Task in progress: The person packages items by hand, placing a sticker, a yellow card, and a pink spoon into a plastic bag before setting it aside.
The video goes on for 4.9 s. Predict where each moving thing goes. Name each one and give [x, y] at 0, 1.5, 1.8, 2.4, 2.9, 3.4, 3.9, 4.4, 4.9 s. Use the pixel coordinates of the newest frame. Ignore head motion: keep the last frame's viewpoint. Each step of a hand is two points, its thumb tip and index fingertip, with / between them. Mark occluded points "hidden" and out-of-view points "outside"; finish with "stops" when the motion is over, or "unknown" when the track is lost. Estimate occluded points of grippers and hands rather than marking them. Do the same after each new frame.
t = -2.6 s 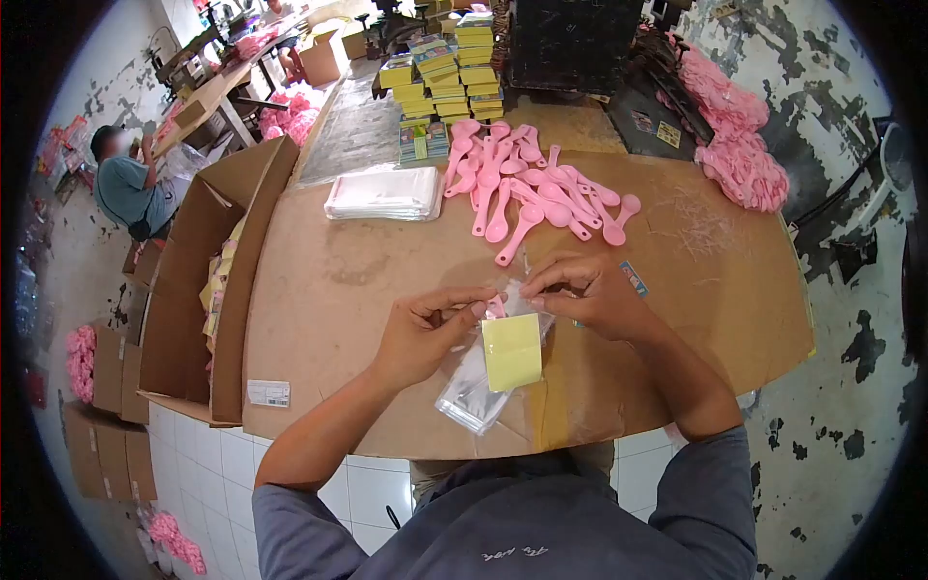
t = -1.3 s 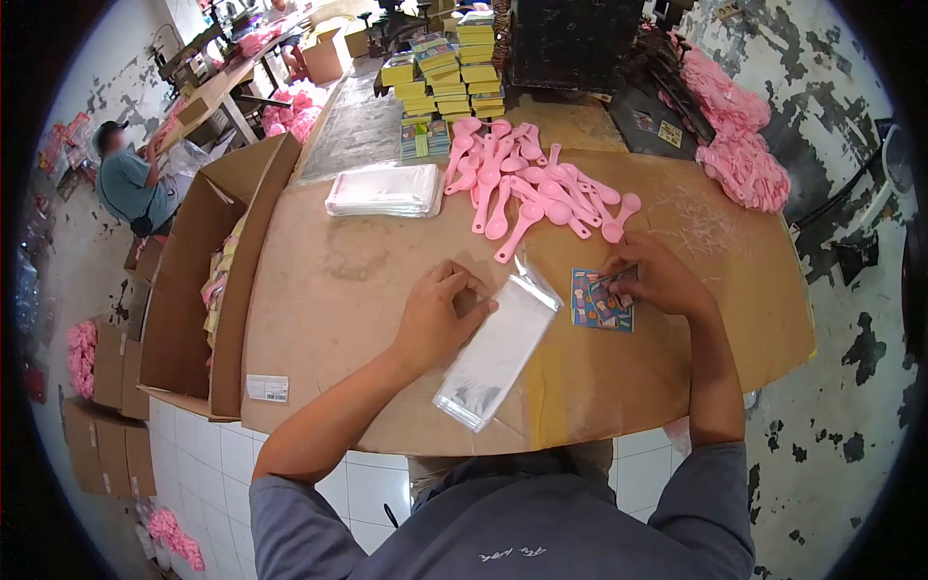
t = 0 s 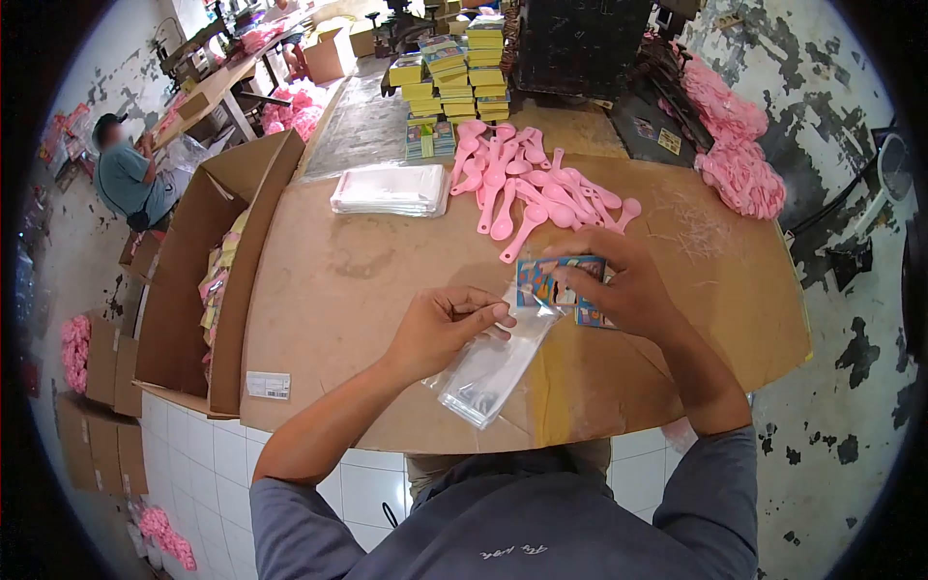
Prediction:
clear plastic bag: [478, 345] [507, 320] [510, 327] [502, 331] [511, 322] [516, 327] [491, 345] [492, 349] [485, 337]
blue sticker card with yellow back: [558, 281] [509, 315] [511, 322] [505, 320] [514, 327] [527, 336] [491, 357] [493, 363] [485, 348]
pink plastic spoon: [603, 216] [567, 258] [557, 257] [505, 326] [520, 333] hidden hidden hidden hidden
left hand: [499, 308]/[506, 311] [504, 311]/[511, 295] [506, 319]/[514, 307] [503, 315]/[511, 298] [504, 321]/[513, 287] [501, 323]/[513, 297] [485, 309]/[490, 289] [490, 320]/[491, 296] [470, 294]/[473, 267]
right hand: [564, 273]/[553, 253] [572, 250]/[571, 208] [563, 249]/[574, 195] [529, 295]/[525, 257] [543, 319]/[533, 306] [529, 305]/[522, 286] [508, 311]/[502, 285] [517, 301]/[515, 281] [718, 220]/[710, 205]

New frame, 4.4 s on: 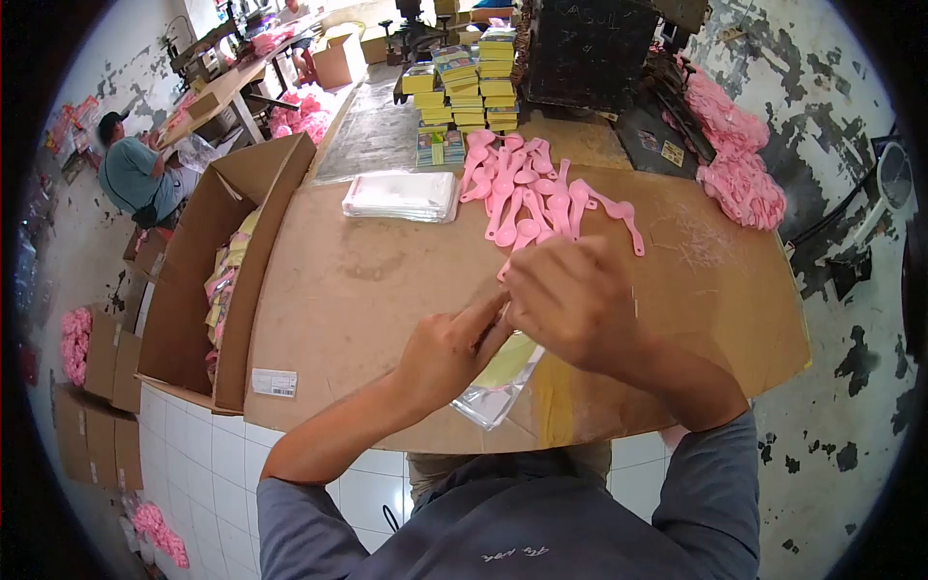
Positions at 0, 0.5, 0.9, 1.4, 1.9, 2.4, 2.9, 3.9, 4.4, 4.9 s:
clear plastic bag: [502, 348] [494, 337] [497, 335] [504, 326] [517, 322] [528, 329] [530, 331] [233, 169] hidden hidden
blue sticker card with yellow back: [503, 361] [495, 347] [496, 347] [503, 338] [517, 321] [528, 330] [530, 329] hidden hidden hidden
pink plastic spoon: hidden hidden hidden hidden hidden [532, 358] [535, 362] [234, 174] hidden hidden
clear plastic bag: [490, 400] [490, 400] [490, 400] [490, 400] [490, 400] [490, 400] [490, 400] [490, 400] [511, 352] [506, 346]
blue sticker card with yellow back: [613, 300] [613, 300] [613, 300] [613, 300] [613, 300] [613, 300] [613, 300] [613, 300] [613, 298] [570, 324]
left hand: [500, 321]/[501, 298] [480, 296]/[484, 270] [481, 291]/[488, 277] [491, 302]/[497, 279] [492, 292]/[499, 271] [497, 306]/[504, 291] [498, 306]/[510, 292] [248, 221]/[309, 175] [508, 318]/[499, 302] [502, 307]/[499, 303]
right hand: [527, 301]/[525, 282] [718, 230]/[710, 215] [728, 233]/[721, 213] [680, 235]/[672, 217] [539, 310]/[525, 286] [552, 297]/[539, 287] [552, 302]/[542, 293] [621, 280]/[617, 248] [614, 297]/[611, 280] [569, 330]/[560, 316]

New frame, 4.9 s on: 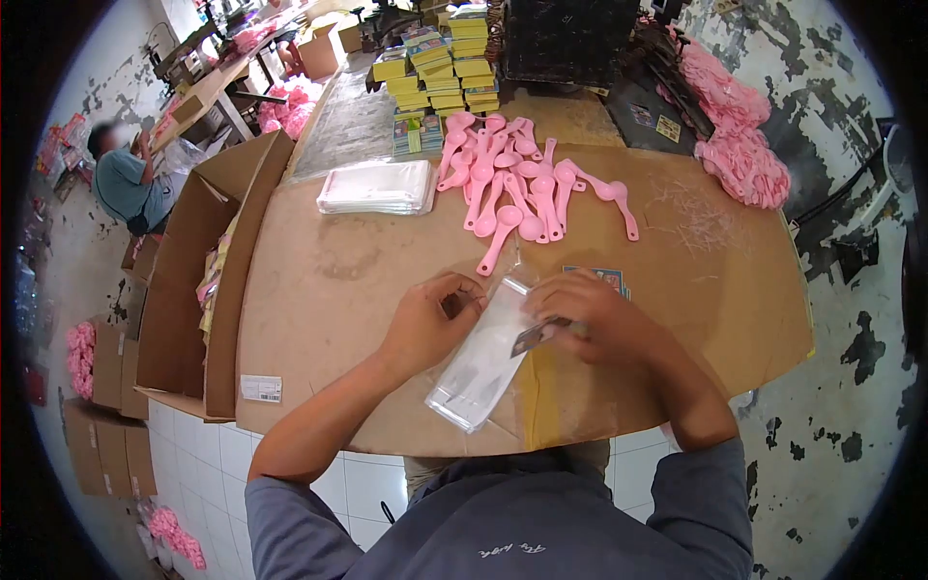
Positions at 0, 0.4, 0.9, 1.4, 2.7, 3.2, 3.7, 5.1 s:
clear plastic bag: [480, 351] [435, 305] [460, 329] [464, 329] [487, 337] [484, 314] [481, 331] [478, 348]
blue sticker card with yellow back: [539, 335] [530, 338] [535, 296] [536, 289] [528, 314] [481, 313] [475, 333] hidden
pink plastic spoon: [625, 207] [625, 207] [625, 207] [625, 207] [625, 207] [624, 209] [549, 275] [498, 343]
left hand: [480, 304]/[477, 300] [430, 279]/[431, 281] [463, 307]/[478, 289] [470, 300]/[482, 301] [495, 332]/[496, 323] [480, 309]/[486, 300] [485, 315]/[494, 305] [476, 336]/[498, 292]
right hand: [550, 329]/[540, 315] [541, 335]/[529, 320] [548, 297]/[542, 271] [550, 293]/[543, 262] [541, 313]/[532, 268] [621, 225]/[621, 206] [593, 271]/[579, 263] [541, 302]/[518, 291]

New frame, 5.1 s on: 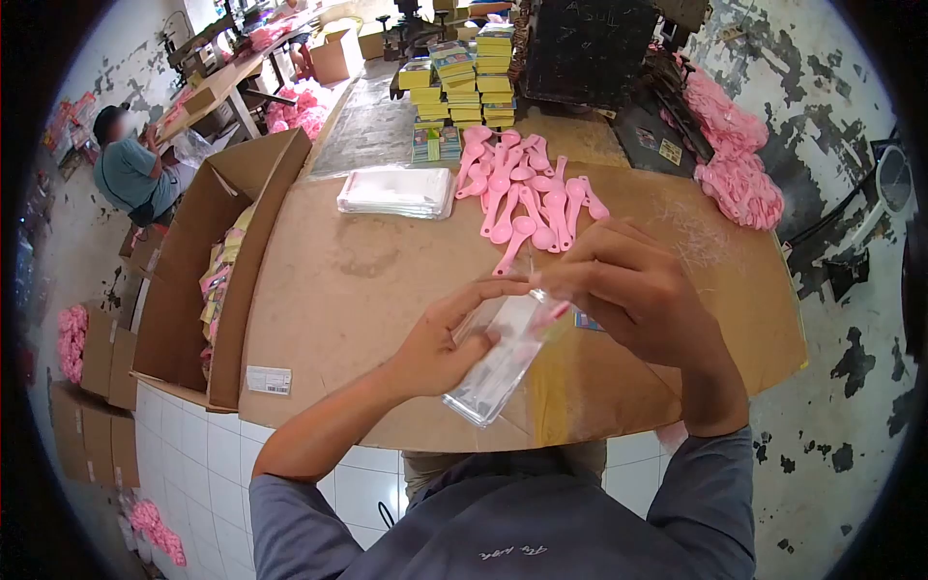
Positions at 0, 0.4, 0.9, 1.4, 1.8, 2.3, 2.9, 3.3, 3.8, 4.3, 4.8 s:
clear plastic bag: [522, 326] [522, 326] [498, 349] [504, 354] [508, 366] [504, 354] [509, 345] [519, 331] [522, 329] [525, 335] [520, 325]
blue sticker card with yellow back: hidden [526, 341] [503, 361] [502, 367] [508, 379] [504, 366] [508, 356] [519, 335] [522, 331] [525, 335] [520, 324]
pink plastic spoon: [542, 320] [524, 346] [505, 371] [490, 390] [498, 410] [501, 396] [510, 385] [519, 369] [529, 350] [532, 360] [525, 355]
left hand: [503, 327]/[525, 288] [508, 318]/[522, 292] [496, 321]/[501, 293] [509, 320]/[511, 283] [511, 336]/[508, 296] [504, 325]/[505, 285] [499, 301]/[511, 295] [503, 311]/[510, 297] [498, 310]/[508, 294] [496, 309]/[510, 299] [491, 300]/[505, 286]
right hand: [571, 293]/[553, 281] [542, 292]/[523, 266] [518, 308]/[515, 278] [597, 287]/[596, 277] [543, 312]/[536, 288] [701, 253]/[703, 250] [586, 294]/[578, 268] [541, 312]/[531, 295] [553, 304]/[541, 296] [556, 307]/[546, 302] [542, 330]/[529, 291]

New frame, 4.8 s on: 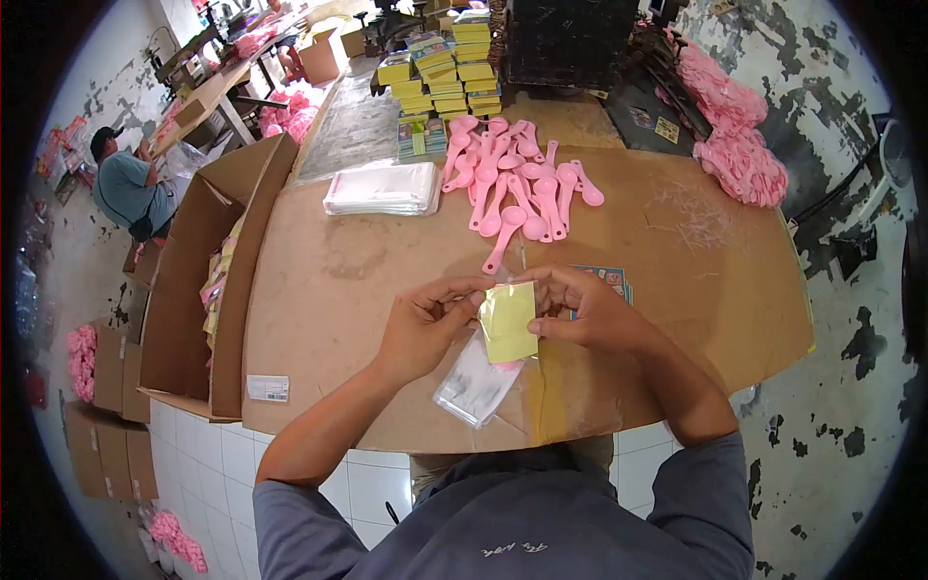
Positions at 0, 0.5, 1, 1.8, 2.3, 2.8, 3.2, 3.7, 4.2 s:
clear plastic bag: [509, 323] [362, 211] hidden hidden hidden hidden hidden hidden hidden
blue sticker card with yellow back: [509, 322] [352, 207] hidden hidden hidden hidden hidden hidden hidden
pink plastic spoon: [508, 360] [399, 233] hidden hidden hidden hidden hidden hidden hidden
clear plastic bag: [478, 377] [478, 377] [478, 377] [486, 350] [456, 313] [467, 331] [470, 338] [477, 336] [490, 332]
blue sticker card with yellow back: [603, 284] [603, 284] [597, 295] [535, 347] [536, 335] [538, 282] [524, 304] [514, 317] [514, 326]
left hand: [477, 299]/[491, 283] [335, 237]/[345, 218] [487, 300]/[476, 281] [489, 304]/[485, 284] [459, 281]/[459, 268] [485, 311]/[478, 276] [491, 326]/[493, 287] [492, 326]/[495, 291] [493, 330]/[498, 294]
right hand: [533, 327]/[518, 287] [591, 260]/[581, 240] [608, 293]/[605, 269] [551, 340]/[539, 332] [554, 331]/[536, 324] [563, 285]/[550, 261] [544, 300]/[535, 275] [547, 302]/[536, 292] [549, 306]/[537, 298]

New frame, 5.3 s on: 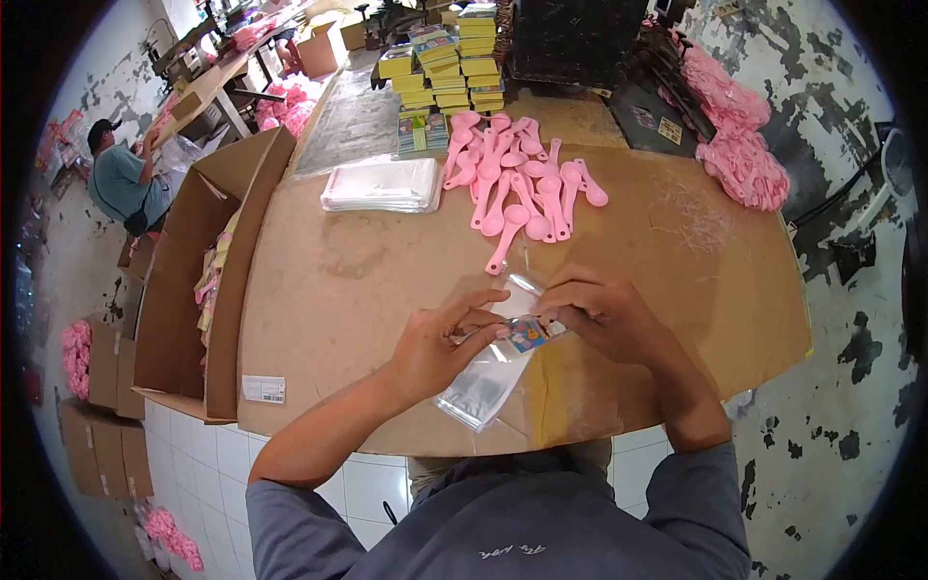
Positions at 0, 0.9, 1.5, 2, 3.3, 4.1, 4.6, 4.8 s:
clear plastic bag: [508, 341] [484, 338] [497, 339] [479, 348] [497, 340] [497, 352] [491, 341] [496, 340]
blue sticker card with yellow back: [529, 333] [484, 343] [497, 341] [480, 349] [498, 357] [495, 364] [491, 352] [496, 351]
pink plastic spoon: [590, 184] [592, 180] [537, 267] [478, 358] hidden hidden hidden hidden
left hand: [496, 331]/[502, 295] [483, 305]/[489, 282] [497, 323]/[505, 299] [483, 310]/[493, 296] [476, 305]/[492, 281] [489, 331]/[489, 280] [473, 308]/[479, 269] [480, 302]/[486, 272]
right hand: [554, 316]/[541, 305] [599, 195]/[597, 180] [532, 273]/[530, 196] [518, 298]/[504, 254] [537, 237]/[534, 201] [561, 218]/[561, 199] [742, 237]/[740, 201] [713, 238]/[699, 209]

